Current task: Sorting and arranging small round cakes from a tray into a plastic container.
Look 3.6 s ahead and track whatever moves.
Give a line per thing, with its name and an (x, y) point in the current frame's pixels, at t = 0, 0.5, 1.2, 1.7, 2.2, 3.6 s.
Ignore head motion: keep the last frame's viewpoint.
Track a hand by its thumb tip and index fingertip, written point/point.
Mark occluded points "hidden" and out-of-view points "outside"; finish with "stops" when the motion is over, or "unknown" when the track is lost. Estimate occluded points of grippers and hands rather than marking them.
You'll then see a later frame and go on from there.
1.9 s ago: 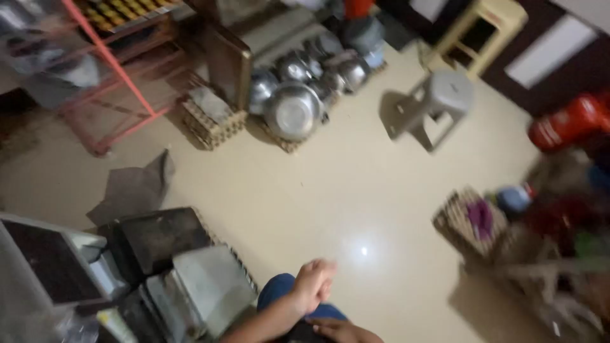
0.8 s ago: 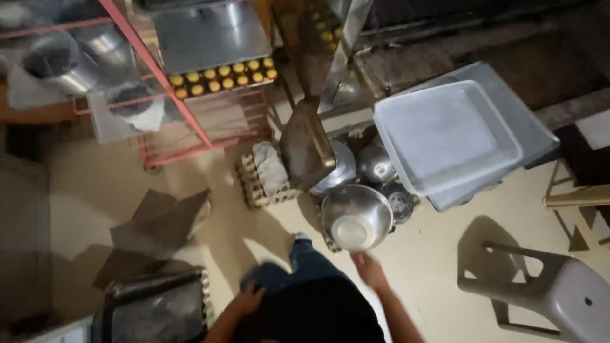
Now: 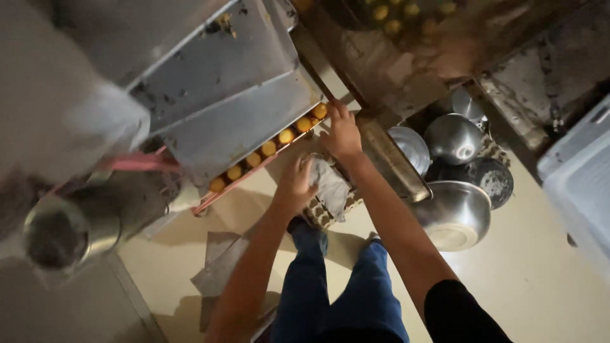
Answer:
small cake in orange liner: (303, 125) (309, 124) (529, 217) (512, 206) stops
small cake in orange liner: (319, 111) (323, 112) (571, 241) (522, 222) (530, 218) hidden
left hand: (315, 183)/(312, 154) (302, 125)/(303, 111) (505, 223)/(540, 197) (495, 230)/(538, 200) (481, 225)/(502, 184) (274, 186)/(258, 155)
right hand: (322, 135)/(327, 105) (320, 118)/(327, 100) (556, 249)/(595, 228) (513, 234)/(527, 211) (522, 221)/(537, 202) (271, 174)/(267, 149)

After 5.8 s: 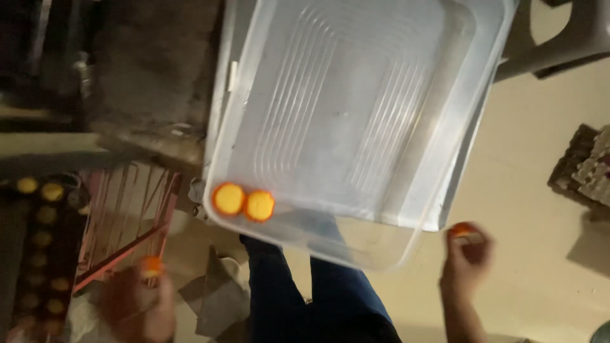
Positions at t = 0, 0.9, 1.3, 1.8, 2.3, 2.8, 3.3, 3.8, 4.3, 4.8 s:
baking tray of small cakes: (38, 252) (38, 252) (38, 252) (38, 252) (38, 252) (38, 252) (38, 252) (38, 252) (38, 252) (154, 275)
clear plastic container: (357, 119) (447, 112) (453, 98) (444, 96) stops
small cake in orange liner: (152, 268) (384, 177) (371, 171) (373, 159) (380, 167) (387, 176) (418, 196) stops
small cake in orange liner: (461, 231) (465, 195) (425, 186) (413, 186) (420, 192) (418, 190) (440, 205) stops
left hand: (158, 335)/(144, 322) (377, 193)/(387, 175) (377, 183)/(386, 148) (376, 167)/(373, 152) (410, 193)/(411, 167) (390, 203)/(393, 169) (375, 247)/(359, 214) (275, 329)/(260, 323) (181, 324)/(176, 318) (193, 315)/(195, 307)
right hand: (450, 233)/(470, 226) (453, 204)/(460, 183) (410, 196)/(406, 163) (397, 193)/(390, 155) (420, 196)/(414, 164) (414, 189)/(399, 165) (472, 209)/(490, 191) (419, 245)/(418, 223) (245, 207)/(242, 188) (164, 184)/(169, 173)

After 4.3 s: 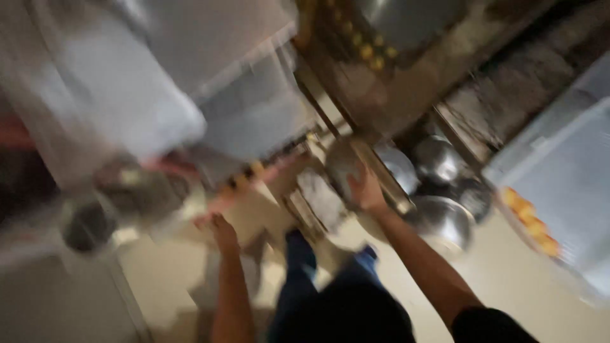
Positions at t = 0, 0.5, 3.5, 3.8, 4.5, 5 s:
baking tray of small cakes: (262, 167) (278, 176) (341, 290) (594, 322) outside outside
left hand: (215, 219)/(213, 213) (226, 221)/(227, 219) unknown
right hand: (350, 176)/(357, 162) (301, 120)/(306, 118) (450, 258)/(422, 254) outside outside outside

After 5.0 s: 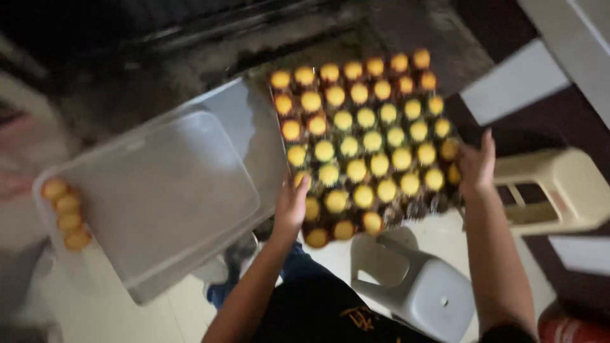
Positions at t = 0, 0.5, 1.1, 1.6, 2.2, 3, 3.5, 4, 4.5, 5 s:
baking tray of small cakes: (364, 145) (317, 100) (299, 83) stops
small cake in orange liner: (317, 237) (317, 237) (317, 237) (322, 167) (137, 231) (84, 241) (57, 243) stops
small cake in orange liner: (344, 230) (344, 230) (344, 230) (337, 152) (324, 163) (218, 207) (132, 243) (83, 269) stops
small cake in orange liner: (372, 222) (372, 222) (372, 222) hidden hidden (355, 115) (134, 220) (106, 235) stops
left hand: (306, 177)/(292, 160) (301, 144)/(281, 144) (336, 165)/(303, 139) (330, 175)/(326, 163) (145, 237)/(146, 218) (99, 242)/(75, 225) (109, 238)/(81, 221) (116, 245)/(87, 224) (121, 236)/(104, 215) (130, 227)/(110, 202)
right hand: (491, 135)/(444, 141) (402, 39)/(375, 63) (364, 96)/(364, 78) (343, 166)/(330, 145) (337, 168)/(329, 154) (367, 114)/(370, 108) (166, 221)/(169, 199) (140, 223)/(160, 210) (145, 227)/(163, 213) (154, 227)/(151, 212)

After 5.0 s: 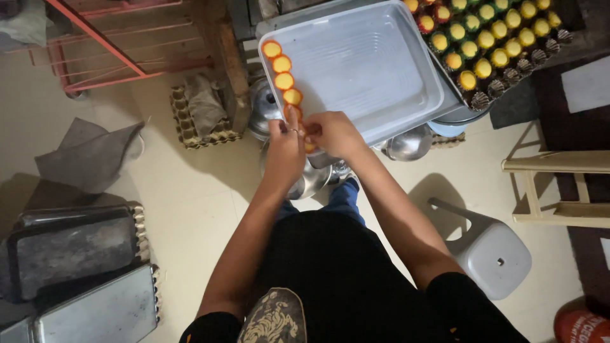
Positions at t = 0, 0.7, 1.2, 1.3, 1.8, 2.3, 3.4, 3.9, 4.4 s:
small cake in orange liner: (307, 131) (298, 131) (298, 140) (298, 140) (298, 140) (298, 140) (298, 140) hidden hidden
small cake in yellow liner: (467, 80) (467, 80) (467, 80) (467, 80) (467, 80) (467, 80) (451, 111) (425, 102) (298, 150)
small cake in yellow liner: (482, 69) (482, 69) (482, 69) (482, 69) (482, 69) (482, 69) (469, 105) (440, 96) hidden
left hand: (300, 133)/(289, 105) (306, 148)/(276, 120) (286, 126)/(265, 101) (285, 125)/(265, 98) (282, 122)/(266, 96) (257, 138)/(238, 115) (250, 154)/(233, 130) (293, 141)/(256, 106) (288, 135)/(275, 108)
right hand: (309, 140)/(307, 127) (308, 147)/(310, 136) (293, 73)/(289, 59) (294, 73)/(282, 60) (305, 53)/(291, 43) (345, 90)/(346, 62) (454, 125)/(457, 101) (423, 114)/(424, 93) (298, 144)/(290, 139)

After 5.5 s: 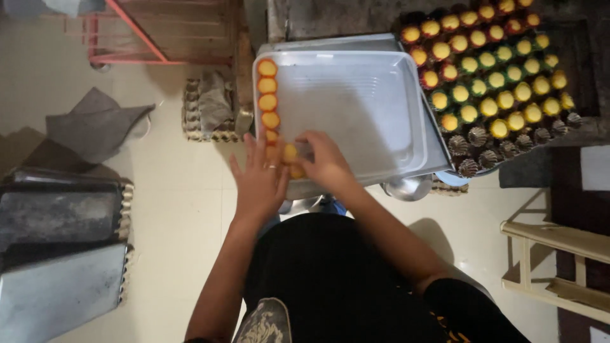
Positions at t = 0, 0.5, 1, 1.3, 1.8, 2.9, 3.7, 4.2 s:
small cake in green liner: (449, 122) (449, 122) (449, 122) (449, 119) (450, 114) (292, 132) stops
small cake in yellow liner: (498, 129) (498, 129) (498, 129) (498, 129) (498, 129) (498, 129) (522, 120) (293, 105)
left hand: (287, 168)/(280, 136) (291, 169)/(292, 144) (290, 175)/(294, 146) (297, 174)/(292, 142) (296, 171)/(286, 133) (297, 159)/(292, 131) (300, 163)/(291, 128) (301, 163)/(293, 129)
right hand: (297, 159)/(300, 139) (293, 169)/(297, 146) (302, 170)/(303, 152) (425, 121)/(434, 109) (433, 120)/(443, 108) (418, 120)/(423, 107) (505, 126)/(523, 118) (287, 107)/(292, 94)

